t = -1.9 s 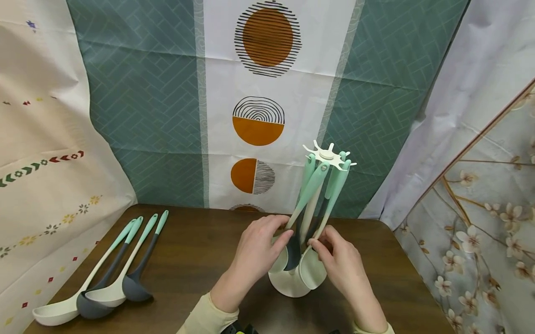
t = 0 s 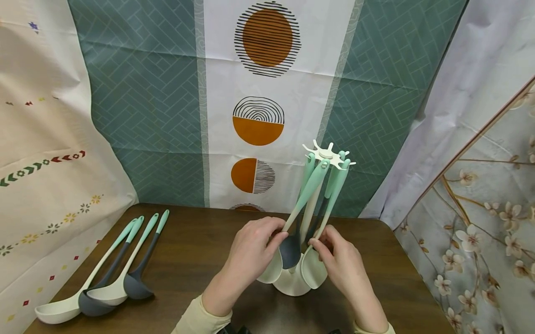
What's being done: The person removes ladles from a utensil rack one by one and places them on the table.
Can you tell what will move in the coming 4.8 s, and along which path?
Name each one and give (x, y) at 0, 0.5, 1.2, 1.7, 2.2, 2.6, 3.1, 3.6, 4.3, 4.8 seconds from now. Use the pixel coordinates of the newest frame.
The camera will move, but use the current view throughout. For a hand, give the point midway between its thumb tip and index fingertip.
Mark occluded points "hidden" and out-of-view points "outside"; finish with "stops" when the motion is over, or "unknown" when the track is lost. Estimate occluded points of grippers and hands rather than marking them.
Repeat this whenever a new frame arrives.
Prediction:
white ladle with mint handle: (291, 218) (290, 218) (289, 218) (289, 219) (285, 218) (264, 218) (238, 215) (220, 213) (194, 219) (182, 224)
left hand: (285, 235) (284, 234) (283, 234) (283, 235) (278, 236) (259, 233) (233, 230) (216, 226) (190, 230) (177, 235)

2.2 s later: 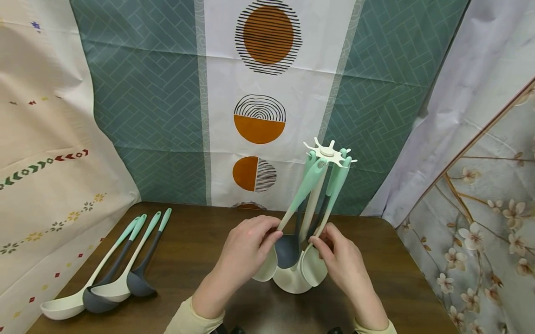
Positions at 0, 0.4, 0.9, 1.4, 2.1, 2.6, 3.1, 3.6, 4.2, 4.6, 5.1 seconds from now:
white ladle with mint handle: (287, 216) (265, 216) (239, 213) (222, 211) (196, 217) (184, 222) (178, 231) (175, 238) (172, 241) stops
left hand: (279, 234) (261, 231) (234, 228) (217, 224) (191, 228) (179, 233) (172, 241) (169, 246) (167, 248) stops

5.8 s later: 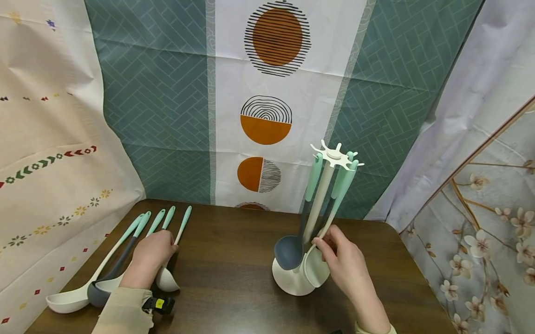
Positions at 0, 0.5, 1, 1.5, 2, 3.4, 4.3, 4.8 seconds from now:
left hand: (171, 250) (171, 243) (176, 231) (192, 223) (225, 219) (290, 220) (302, 225) (302, 230)

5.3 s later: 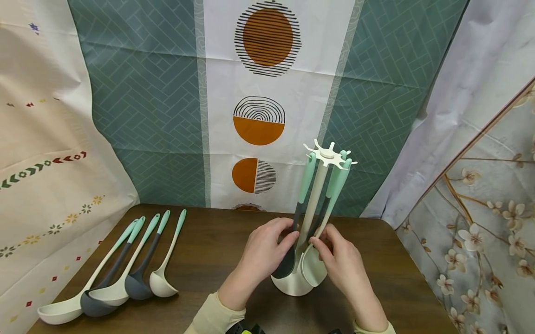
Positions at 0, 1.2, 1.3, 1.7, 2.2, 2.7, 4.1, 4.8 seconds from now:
dark gray ladle with mint handle: (298, 217) (294, 216) (293, 216) (292, 214) (288, 212) (285, 211) (244, 214) (221, 217)
left hand: (295, 231) (293, 231) (293, 231) (291, 230) (289, 229) (285, 228) (241, 229) (218, 232)

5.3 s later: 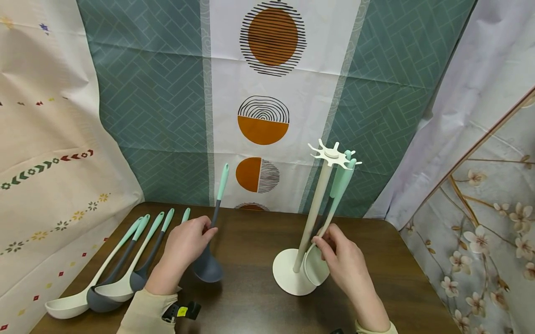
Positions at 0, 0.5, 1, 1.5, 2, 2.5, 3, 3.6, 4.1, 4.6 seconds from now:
dark gray ladle with mint handle: (214, 221) (208, 224) (203, 232) (199, 235) (196, 238) (195, 240) (194, 242) stops
left hand: (210, 234) (203, 238) (198, 243) (195, 247) (191, 250) (190, 252) (189, 253) stops

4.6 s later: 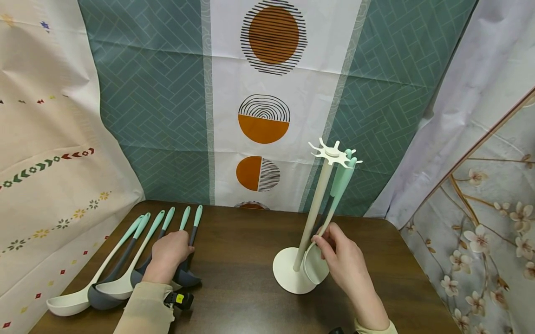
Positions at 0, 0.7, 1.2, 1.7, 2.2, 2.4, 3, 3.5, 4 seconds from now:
dark gray ladle with mint handle: (324, 210) (324, 210) (324, 210) (324, 210) (324, 210) (324, 210) (327, 211) (327, 214) (329, 233)
left hand: (188, 254) (193, 234) (203, 227) (218, 227) (242, 230) (252, 233) (275, 236) (289, 238) (299, 236)
right hand: (314, 240) (314, 237) (327, 227) (332, 216) (327, 213) (323, 214) (319, 214) (321, 219) (324, 221)

